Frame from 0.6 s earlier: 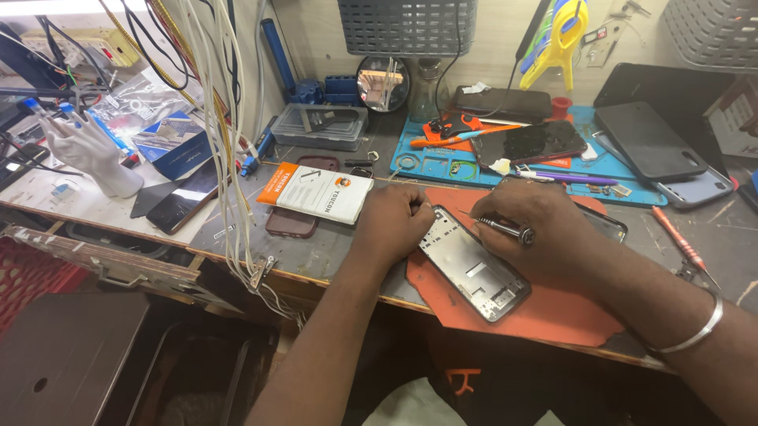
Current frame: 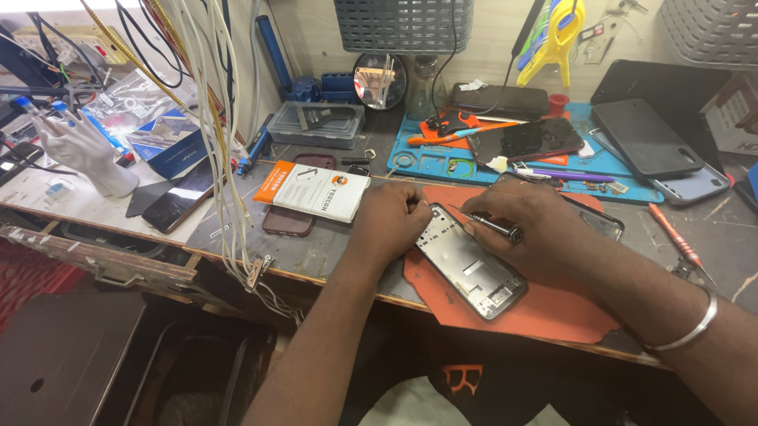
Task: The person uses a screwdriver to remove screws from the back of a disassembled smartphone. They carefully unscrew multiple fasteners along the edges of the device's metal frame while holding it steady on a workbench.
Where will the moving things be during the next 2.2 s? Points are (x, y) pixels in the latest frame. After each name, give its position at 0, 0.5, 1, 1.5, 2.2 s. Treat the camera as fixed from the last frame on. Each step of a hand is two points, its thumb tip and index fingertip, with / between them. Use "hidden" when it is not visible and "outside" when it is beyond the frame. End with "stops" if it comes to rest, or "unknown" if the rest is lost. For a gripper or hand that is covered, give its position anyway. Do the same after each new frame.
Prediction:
right hand: (472, 234)/(467, 213) (484, 235)/(482, 221) (479, 235)/(482, 221) (480, 237)/(480, 221) (472, 234)/(485, 227)

